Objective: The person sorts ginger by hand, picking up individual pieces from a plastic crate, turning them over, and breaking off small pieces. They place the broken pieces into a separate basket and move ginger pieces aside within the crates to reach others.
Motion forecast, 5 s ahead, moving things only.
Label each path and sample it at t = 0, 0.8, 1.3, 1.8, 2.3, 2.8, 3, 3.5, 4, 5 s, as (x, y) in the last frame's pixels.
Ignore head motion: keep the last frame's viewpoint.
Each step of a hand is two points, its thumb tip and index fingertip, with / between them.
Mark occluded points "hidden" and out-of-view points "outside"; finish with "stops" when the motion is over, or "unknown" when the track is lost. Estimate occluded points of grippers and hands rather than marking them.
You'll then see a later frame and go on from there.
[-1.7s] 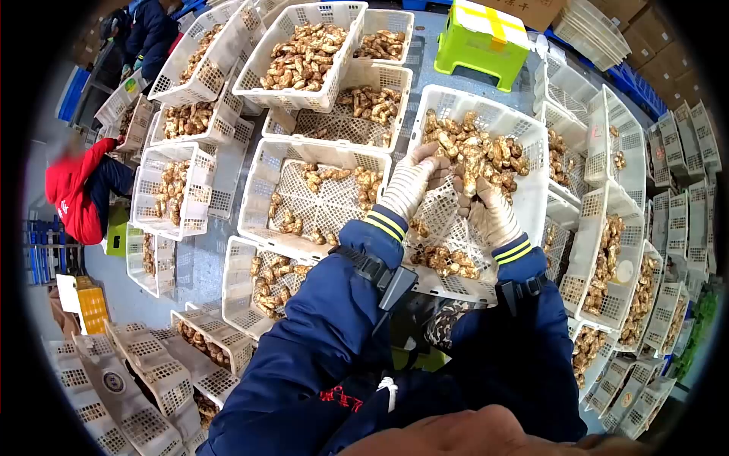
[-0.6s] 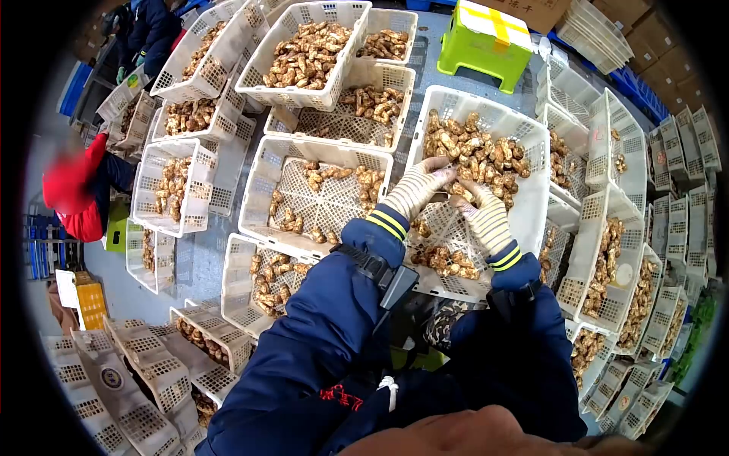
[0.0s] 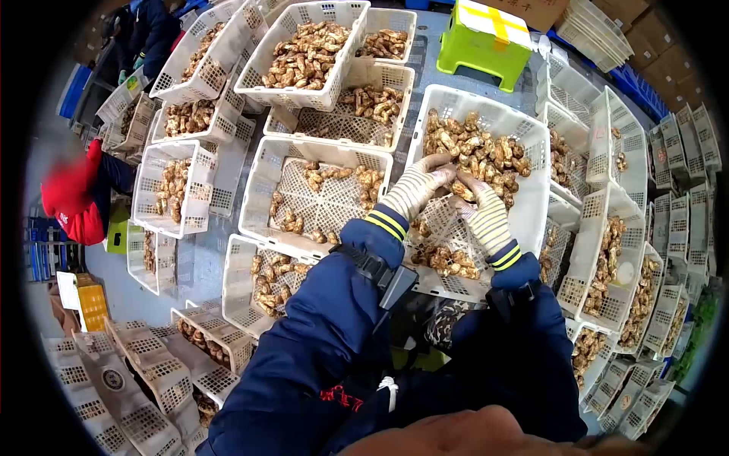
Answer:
knobby tan ginger piece: (462, 190) (499, 207) hidden hidden hidden hidden hidden hidden hidden hidden
thick pale ginger piece: hidden hidden hidden (495, 177) (486, 182) (479, 191) (481, 193) (480, 198) (475, 196) (467, 182)
left hand: (455, 170)/(450, 158) (449, 163)/(445, 155) (444, 163)/(441, 155) (441, 159)/(434, 152) (464, 180)/(460, 170) (466, 182)/(469, 177) (468, 181)/(470, 175) (483, 213)/(478, 169) (477, 211)/(481, 164) (472, 195)/(464, 171)
right hand: (454, 199)/(462, 176) (505, 210)/(510, 197) (614, 243)/(604, 232) (494, 187)/(506, 170) (492, 192)/(497, 168) (479, 203)/(480, 178) (477, 204)/(481, 178) (477, 211)/(492, 175) (492, 206)/(492, 193) (441, 344)/(430, 337)

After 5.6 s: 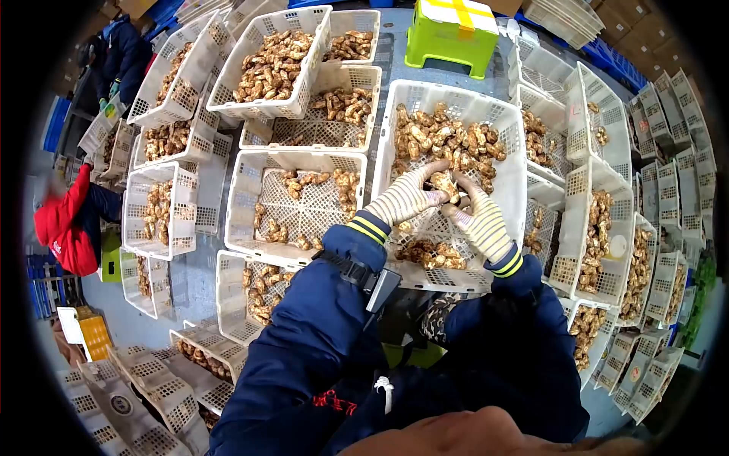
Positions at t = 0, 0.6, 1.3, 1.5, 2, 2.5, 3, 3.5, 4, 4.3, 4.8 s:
plump brown ginger piece: hidden hidden (414, 151) (414, 185) (382, 164) (366, 155) (345, 150) (354, 152) stops
short tan ginger piece: hidden hidden hidden (437, 179) (437, 179) (438, 176) (409, 235) hidden hidden hidden hidden
tapered ginger piece: hidden hidden hidden hidden hidden hidden hidden (411, 170) (413, 193) (408, 196) (408, 211)
left hand: (450, 197)/(448, 165) (407, 151)/(395, 142) (419, 157)/(407, 149) (425, 163)/(424, 159) (379, 138)/(384, 132) (362, 128)/(365, 123) (335, 123)/(340, 117) (344, 125)/(349, 119) (348, 125)/(350, 119) (348, 127)/(349, 120) (325, 127)/(322, 123)
right hand: (446, 210)/(457, 176) (575, 184)/(568, 179) (463, 163)/(463, 153) (441, 165)/(441, 151) (452, 161)/(446, 159) (439, 186)/(446, 170) (418, 206)/(417, 193) (418, 173)/(414, 166) (427, 188)/(418, 190) (423, 194)/(413, 194) (416, 206)/(408, 204)

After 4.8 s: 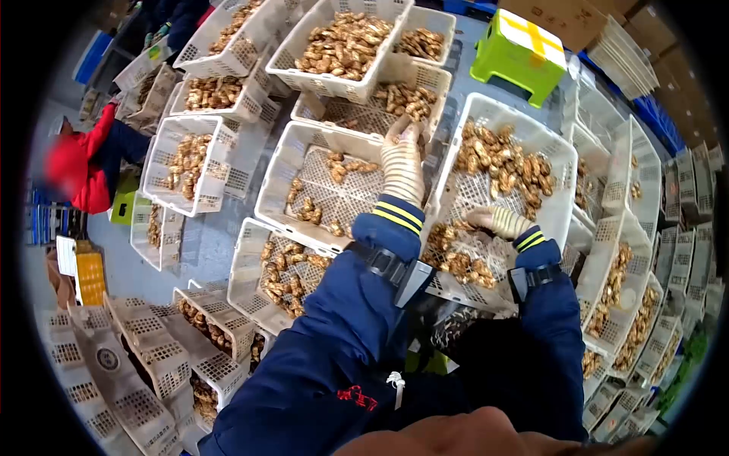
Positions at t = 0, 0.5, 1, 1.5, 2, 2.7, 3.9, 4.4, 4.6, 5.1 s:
plump brown ginger piece: (434, 155) (432, 154) (429, 153) (407, 142) (382, 130) (391, 131) hidden (449, 157) (452, 158) (455, 164)
small pale ginger piece: hidden hidden (496, 187) (451, 159) (313, 172) (313, 172) (313, 172) hidden hidden hidden
pair of slender ginger pieces: hidden hidden hidden hidden hidden (474, 186) (508, 185) (506, 175) (500, 175) (504, 188)
left hand: (415, 124)/(406, 118) (391, 128)/(383, 120) (431, 127)/(428, 120) (391, 107)/(376, 100) (397, 111)/(385, 102) (413, 114)/(401, 105) (457, 130)/(446, 120) (436, 124)/(452, 135) (423, 127)/(456, 136) (445, 130)/(458, 140)
right hand: (472, 221)/(464, 217) (499, 153)/(491, 148) (488, 198)/(501, 198) (474, 179)/(468, 164) (474, 170)/(480, 154) (472, 194)/(480, 178) (496, 186)/(508, 176) (532, 167)/(502, 153) (537, 165)/(500, 152) (535, 176)/(502, 164)

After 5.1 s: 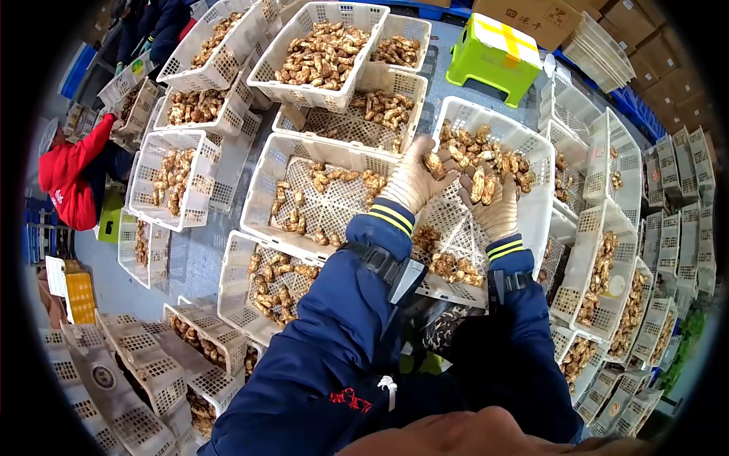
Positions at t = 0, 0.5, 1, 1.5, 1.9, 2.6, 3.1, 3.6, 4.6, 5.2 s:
pair of slender ginger pieces: (483, 186) (486, 238) (485, 267) (459, 260) (466, 248) (472, 245) (510, 249) (427, 265) hidden hidden
left hand: (422, 133)/(435, 143) (421, 162)/(420, 148) (449, 258)/(450, 233) (456, 262)/(463, 246) (467, 266)/(466, 236) (456, 280)/(450, 235) (403, 223)/(392, 200) (395, 170)/(389, 158) (384, 165)/(376, 158) (411, 147)/(411, 145)
right hand: (512, 172)/(480, 163) (485, 234)/(483, 216) (482, 269)/(485, 243) (471, 254)/(461, 228) (481, 249)/(469, 226) (469, 256)/(473, 229) (522, 235)/(519, 220) (434, 271)/(429, 261) (433, 136)/(434, 124) (504, 208)/(510, 197)

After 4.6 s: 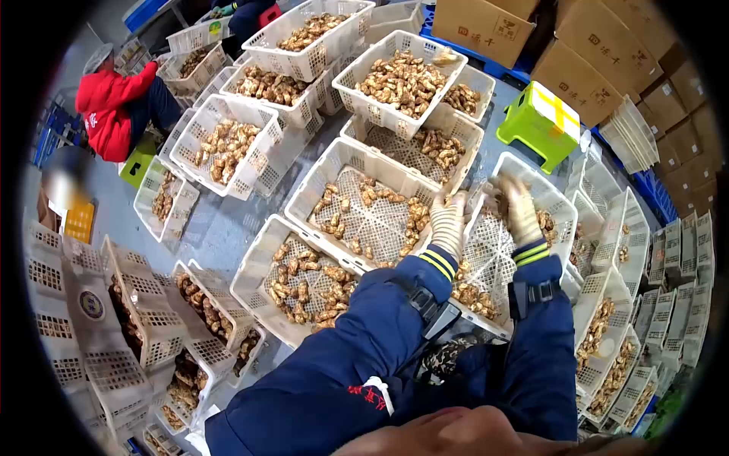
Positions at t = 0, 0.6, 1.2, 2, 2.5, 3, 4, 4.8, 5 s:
rounded brown ginger piece: hidden hidden (494, 206) (494, 214) (492, 211) (490, 209) (485, 194) stops
handful of small ginger pieces: hidden (536, 247) (529, 234) (533, 246) (535, 254) (526, 256) (511, 240) (537, 255) (550, 269)
left hand: (463, 191)/(452, 184) (483, 183)/(480, 182) (510, 207)/(506, 202) (513, 217)/(496, 203) (511, 214)/(491, 199) (508, 212)/(491, 197) (500, 201)/(477, 190) stops
right hand: (506, 179)/(501, 171) (528, 255)/(534, 248) (537, 239)/(532, 232) (527, 246)/(530, 234) (542, 245)/(536, 236) (535, 247)/(540, 248) (513, 251)/(521, 236) (547, 255)/(532, 242) (560, 267)/(549, 255)

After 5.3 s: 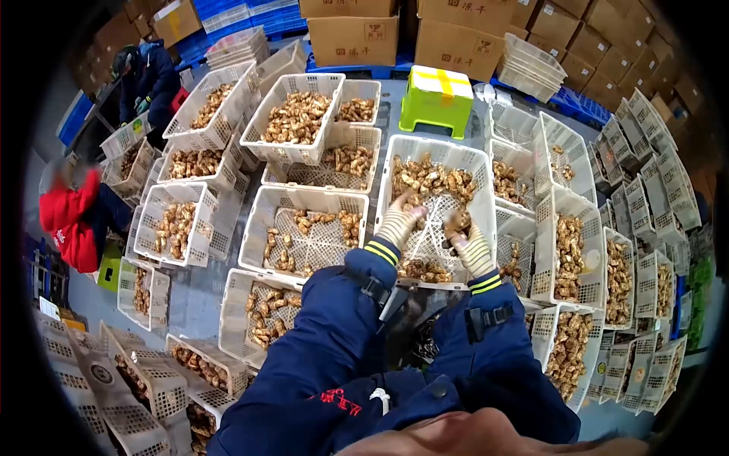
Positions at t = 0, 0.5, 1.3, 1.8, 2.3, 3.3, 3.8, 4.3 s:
rounded brown ginger piece: (411, 202) (410, 252) (405, 259) hidden hidden hidden hidden hidden
handful of small ginger pieces: (458, 221) (444, 262) (451, 268) (434, 266) stops
left hand: (427, 208)/(413, 191) (426, 259)/(418, 236) (422, 259)/(427, 250) (415, 263)/(404, 243) (421, 272)/(405, 249) (425, 270)/(409, 247) (415, 258)/(412, 250) (419, 263)/(406, 247)
right hand: (449, 231)/(455, 216) (438, 272)/(443, 250) (438, 273)/(445, 253) (433, 268)/(432, 255) (429, 267)/(428, 263) (431, 264)/(430, 265) (431, 274)/(434, 254) (426, 266)/(423, 260)

